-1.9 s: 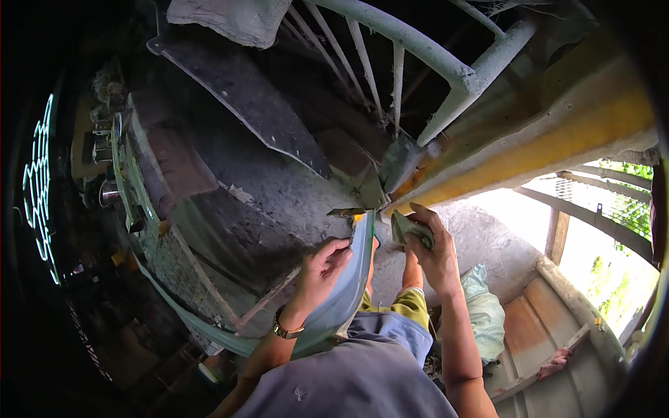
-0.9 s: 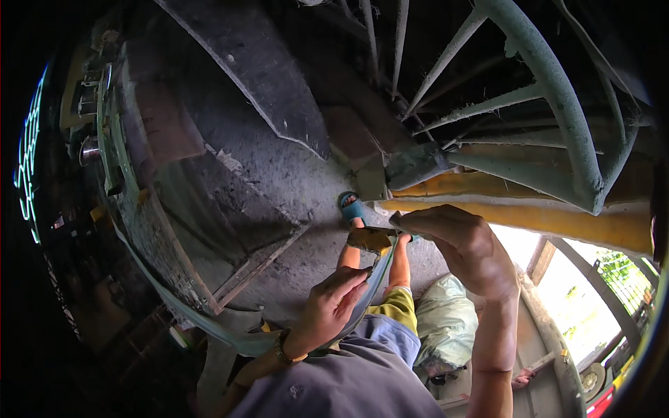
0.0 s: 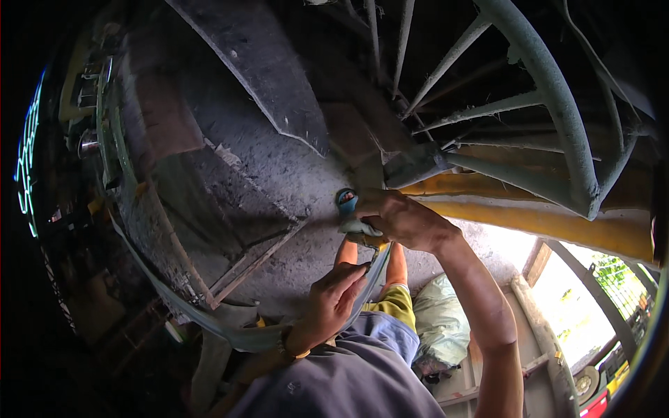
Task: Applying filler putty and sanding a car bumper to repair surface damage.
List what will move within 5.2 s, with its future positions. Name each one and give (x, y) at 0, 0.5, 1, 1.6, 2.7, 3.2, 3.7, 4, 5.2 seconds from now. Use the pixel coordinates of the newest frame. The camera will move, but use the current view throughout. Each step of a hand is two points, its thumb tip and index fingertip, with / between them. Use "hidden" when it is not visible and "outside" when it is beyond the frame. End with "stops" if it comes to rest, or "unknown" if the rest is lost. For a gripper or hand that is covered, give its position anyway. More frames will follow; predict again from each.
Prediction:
folded green sandpaper: (358, 226) (364, 219) (356, 226) (387, 202) (367, 269) (361, 293) (393, 237) (376, 281) (382, 266)
left hand: (364, 281)/(366, 267) (363, 285)/(364, 270) (365, 281)/(368, 267) (359, 283)/(361, 269) (336, 267)/(335, 252) (333, 262)/(332, 248) (357, 258)/(359, 238) (366, 258)/(368, 238) (322, 284)/(322, 278)
right hand: (375, 224)/(361, 219) (383, 229)/(375, 224) (364, 228)/(357, 223) (391, 206)/(384, 199) (368, 288)/(369, 274) (368, 301)/(367, 288) (394, 263)/(392, 250) (372, 303)/(371, 293) (385, 273)/(394, 245)

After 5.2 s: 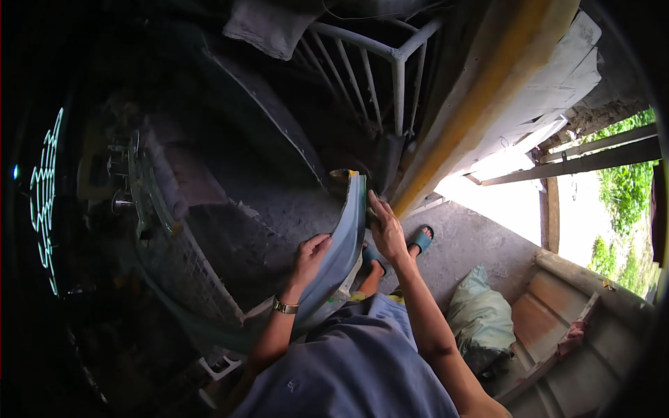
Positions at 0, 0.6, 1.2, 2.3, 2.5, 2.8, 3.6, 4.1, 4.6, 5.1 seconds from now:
folded green sandpaper: (371, 214) (368, 212) (367, 210) (366, 231) (392, 215) (373, 176) (371, 231) (378, 251) (372, 242) (369, 255)
left hand: (329, 241)/(330, 242) (328, 243)/(329, 243) (320, 246)/(320, 245) (321, 246)/(320, 244) (324, 246)/(325, 243) (333, 243)/(335, 239) stops
right hand: (377, 222)/(372, 192) (377, 220)/(369, 188) (373, 214)/(364, 193) (362, 219)/(350, 214) (392, 216)/(388, 210) (376, 179)/(374, 165) (373, 235)/(368, 225) (379, 257)/(376, 240) (376, 250)/(370, 233) (376, 260)/(370, 243)

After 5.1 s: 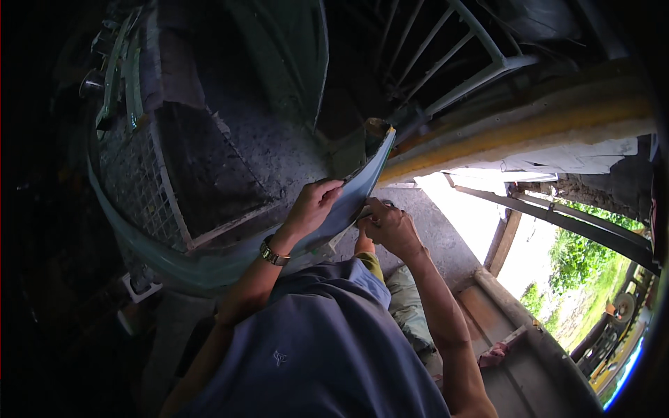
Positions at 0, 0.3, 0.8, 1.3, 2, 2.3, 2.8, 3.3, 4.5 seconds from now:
folded green sandpaper: (365, 214) (363, 215) (363, 218) (365, 212) (361, 220) (367, 210) (367, 213) (361, 236) (365, 223)
left hand: (340, 191)/(341, 185) (342, 188)/(343, 183) (341, 189)/(342, 183) (343, 188)/(343, 181) (342, 190)/(342, 183) (341, 188)/(342, 182) (342, 189)/(343, 182) (342, 189)/(343, 184) (316, 189)/(317, 182)
right hand: (370, 222)/(369, 203) (365, 221)/(364, 203) (368, 225)/(366, 205) (367, 222)/(365, 204) (368, 228)/(365, 209) (374, 213)/(370, 194) (373, 217)/(366, 201) (365, 233)/(357, 220) (362, 238)/(361, 219)

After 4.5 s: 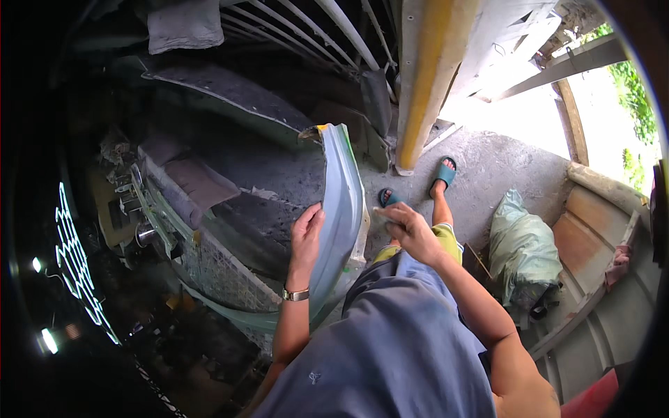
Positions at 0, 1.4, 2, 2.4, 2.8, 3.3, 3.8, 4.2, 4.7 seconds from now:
folded green sandpaper: (383, 214) (370, 204) (371, 203) (371, 200) (382, 168) (379, 212) (375, 178) (387, 196) (358, 256)
right hand: (389, 230)/(377, 214) (382, 211)/(368, 200) (383, 204)/(369, 197) (383, 205)/(374, 198) (381, 176)/(374, 159) (382, 219)/(374, 206) (389, 191)/(380, 170) (399, 216)/(389, 192) (382, 274)/(362, 249)

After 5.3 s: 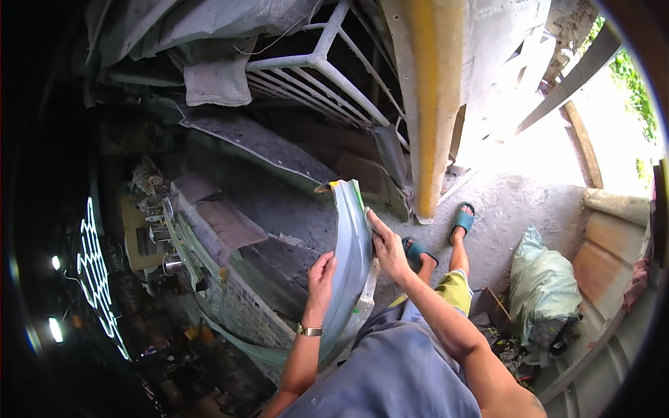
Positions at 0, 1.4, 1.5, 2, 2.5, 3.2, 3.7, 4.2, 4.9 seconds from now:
folded green sandpaper: (369, 217) (360, 247) (357, 290) hidden hidden (453, 243) hidden hidden hidden
left hand: (335, 260)/(338, 255) (349, 248)/(357, 240) (351, 246)/(357, 238) (358, 264)/(364, 264) (355, 264)/(362, 259) (347, 268)/(346, 261) (370, 345)/(382, 341) (378, 358)/(383, 356) (367, 397)/(369, 395)
right hand: (376, 237)/(371, 213) (379, 265)/(358, 251) (378, 304)/(358, 297) (369, 318)/(356, 317) (381, 282)/(367, 285) (438, 237)/(450, 239) (497, 233)/(496, 230) (438, 294)/(437, 288) (396, 328)/(397, 321)

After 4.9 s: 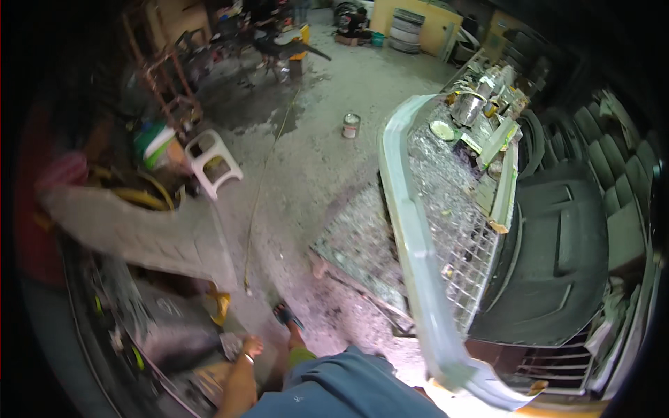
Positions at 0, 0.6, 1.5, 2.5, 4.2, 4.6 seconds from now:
folded green sandpaper: hidden hidden (319, 210) (356, 138) (427, 101) (418, 110)
left hand: (256, 333)/(260, 336) (238, 237)/(239, 241) (285, 128)/(282, 130) (356, 103)/(354, 104) (404, 105)/(403, 109) (405, 104)/(408, 112)
right hand: (399, 393)/(402, 390) (311, 349)/(316, 346) (318, 208)/(319, 213) (356, 137)/(356, 139) (420, 99)/(425, 101) (411, 108)/(421, 111)

